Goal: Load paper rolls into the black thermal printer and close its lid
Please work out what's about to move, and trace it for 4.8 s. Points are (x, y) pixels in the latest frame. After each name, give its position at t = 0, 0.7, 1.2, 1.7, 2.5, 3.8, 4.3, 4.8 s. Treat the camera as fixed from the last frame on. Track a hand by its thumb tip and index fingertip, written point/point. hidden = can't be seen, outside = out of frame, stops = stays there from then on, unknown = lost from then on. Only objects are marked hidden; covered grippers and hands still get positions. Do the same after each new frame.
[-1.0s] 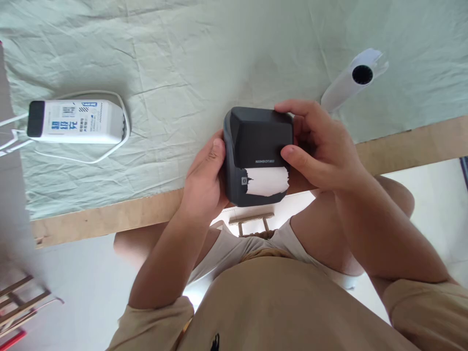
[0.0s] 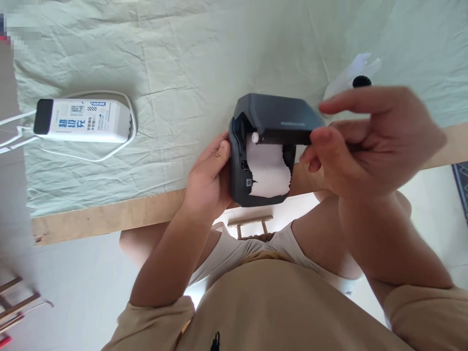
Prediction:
thick white paper roll with small core: (266, 164) (386, 75) (319, 126) (311, 128) stops
thin white paper roll with wide black core: (351, 82) (351, 82) (351, 82) (351, 82) (341, 96) hidden (270, 152) (269, 163)
left hand: (231, 133)/(244, 143) (250, 139)/(255, 130) (242, 143)/(253, 136) (243, 142)/(254, 134) (245, 141)/(252, 138) (248, 140)/(255, 134) (253, 137)/(254, 134) (264, 171)/(251, 132)

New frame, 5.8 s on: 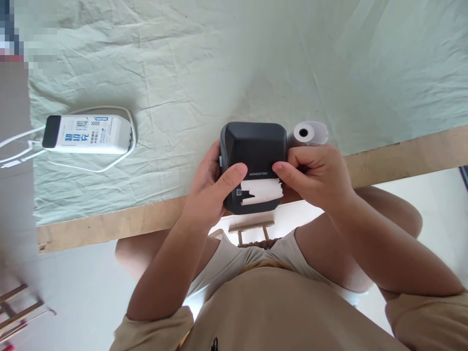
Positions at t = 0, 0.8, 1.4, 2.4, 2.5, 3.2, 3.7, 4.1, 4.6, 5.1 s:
thick white paper roll with small core: (302, 137) (302, 137) (302, 137) (302, 137) (302, 137) (302, 137) (302, 137) (302, 137) (301, 136) (295, 151)
thin white paper roll with wide black core: (262, 190) (262, 190) (262, 190) (262, 190) (262, 190) (272, 160) (385, 89) (341, 99) (343, 95) (343, 95)
left hand: (244, 162)/(244, 142) (248, 164)/(243, 145) (243, 155)/(243, 142) (227, 144)/(237, 156) (221, 141)/(239, 147) (223, 142)/(240, 147) (224, 143)/(241, 144) (223, 145)/(242, 146) (221, 143)/(242, 141) (241, 152)/(248, 140)
right hand: (264, 164)/(303, 182) (266, 168)/(302, 182) (268, 166)/(302, 182) (272, 164)/(318, 173) unknown

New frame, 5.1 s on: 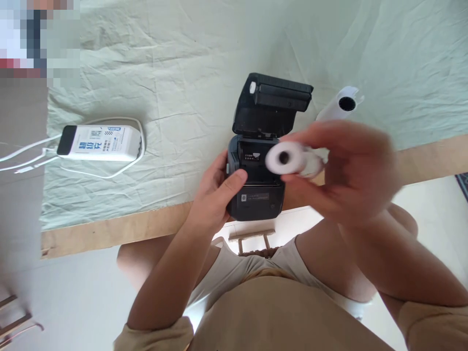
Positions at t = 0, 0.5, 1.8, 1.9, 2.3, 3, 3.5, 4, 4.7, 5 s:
thick white paper roll with small core: (294, 160) (263, 177) (262, 193) (262, 193) (262, 193) (259, 172) (339, 120) (307, 143) (298, 131) (292, 131)
left hand: (245, 160)/(250, 149) (252, 167)/(248, 153) (226, 151)/(243, 145) (226, 150)/(241, 150) (224, 148)/(239, 154) (234, 150)/(242, 161) (225, 145)/(238, 161) (227, 146)/(238, 163) (232, 150)/(238, 162) (231, 148)/(237, 165)
right hand: (276, 162)/(277, 136) (261, 184)/(268, 194) (265, 175)/(260, 135) (266, 175)/(260, 135) (260, 185)/(270, 142) (262, 167)/(250, 160) (295, 123)/(315, 120) (274, 146)/(282, 141) (280, 140)/(287, 124) (289, 141)/(293, 118)

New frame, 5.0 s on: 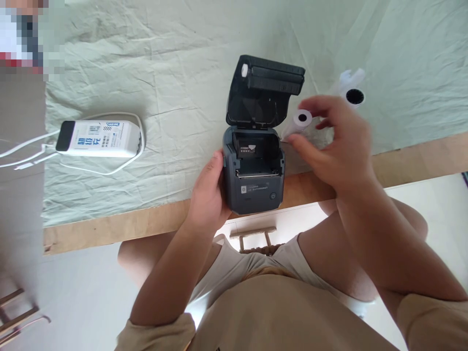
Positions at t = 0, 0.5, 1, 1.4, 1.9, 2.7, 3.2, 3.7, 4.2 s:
thin white paper roll with wide black core: (350, 94) (333, 107) (332, 111) (334, 114) (311, 132) (257, 174) (263, 195) (261, 186) (261, 186)
left hand: (233, 142)/(239, 160) (228, 139)/(242, 156) (232, 140)/(243, 157) (228, 140)/(242, 158) (246, 154)/(247, 153) (263, 177)/(244, 157) (260, 181)/(244, 154) (248, 159)/(244, 152) (225, 144)/(238, 159)
right hand: (293, 136)/(298, 111) (319, 120)/(328, 91) (314, 127)/(322, 93) (316, 130)/(323, 91) unknown

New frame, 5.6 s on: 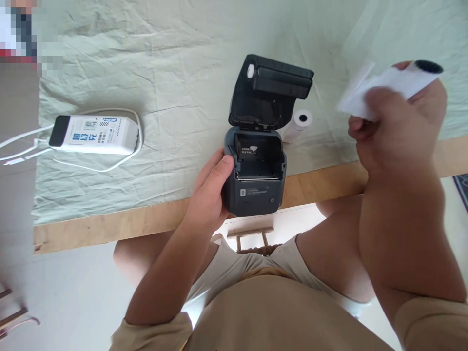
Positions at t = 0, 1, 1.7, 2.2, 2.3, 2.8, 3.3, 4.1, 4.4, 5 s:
thick white paper roll with small core: (298, 125) (299, 125) (324, 126) (258, 167) (260, 167) (316, 130) (312, 130) (330, 119) (278, 142) (258, 165)
thin white paper roll with wide black core: (395, 88) (339, 108) stops
left hand: (230, 148)/(247, 156) (229, 148)/(246, 155) (246, 152)/(250, 156) (245, 154)/(253, 158) (247, 154)/(253, 156) (218, 133)/(252, 152) (217, 133)/(251, 152) (233, 144)/(246, 153) (249, 153)/(247, 150) (248, 153)/(247, 154)
right hand: (371, 80)/(365, 79) (291, 142)/(289, 109) (302, 150)/(316, 92) (264, 167)/(248, 162) (264, 166)/(250, 161) (307, 142)/(300, 118) (306, 143)/(307, 124) (306, 137)/(315, 113) (272, 149)/(275, 149) (268, 172)/(262, 189)

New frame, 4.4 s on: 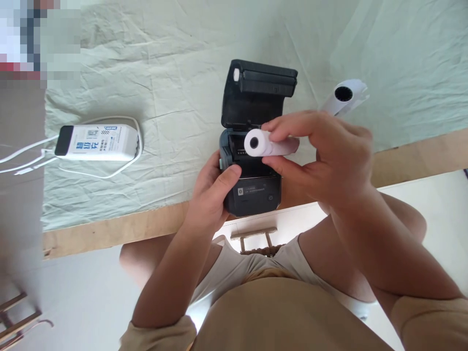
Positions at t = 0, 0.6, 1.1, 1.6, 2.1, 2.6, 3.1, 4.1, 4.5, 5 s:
thick white paper roll with small core: (271, 144) (253, 167) (255, 170) (254, 169) (256, 172) (255, 170) (256, 170) (255, 173) stops
left hand: (243, 156)/(243, 152) (242, 156)/(243, 156) (258, 183)/(240, 155) (259, 181)/(242, 153) (260, 188)/(239, 157) (256, 175)/(238, 156) (255, 173)/(240, 156) (254, 170)/(239, 156) (255, 172)/(239, 155) (256, 178)/(238, 156)
right hand: (267, 151)/(268, 150) (263, 173)/(258, 191) (265, 174)/(272, 147) (262, 179)/(263, 180) (286, 154)/(284, 126) (272, 188)/(277, 172) (272, 196)/(283, 175) (268, 200)/(276, 171) (270, 194)/(274, 169) (262, 195)/(273, 163)

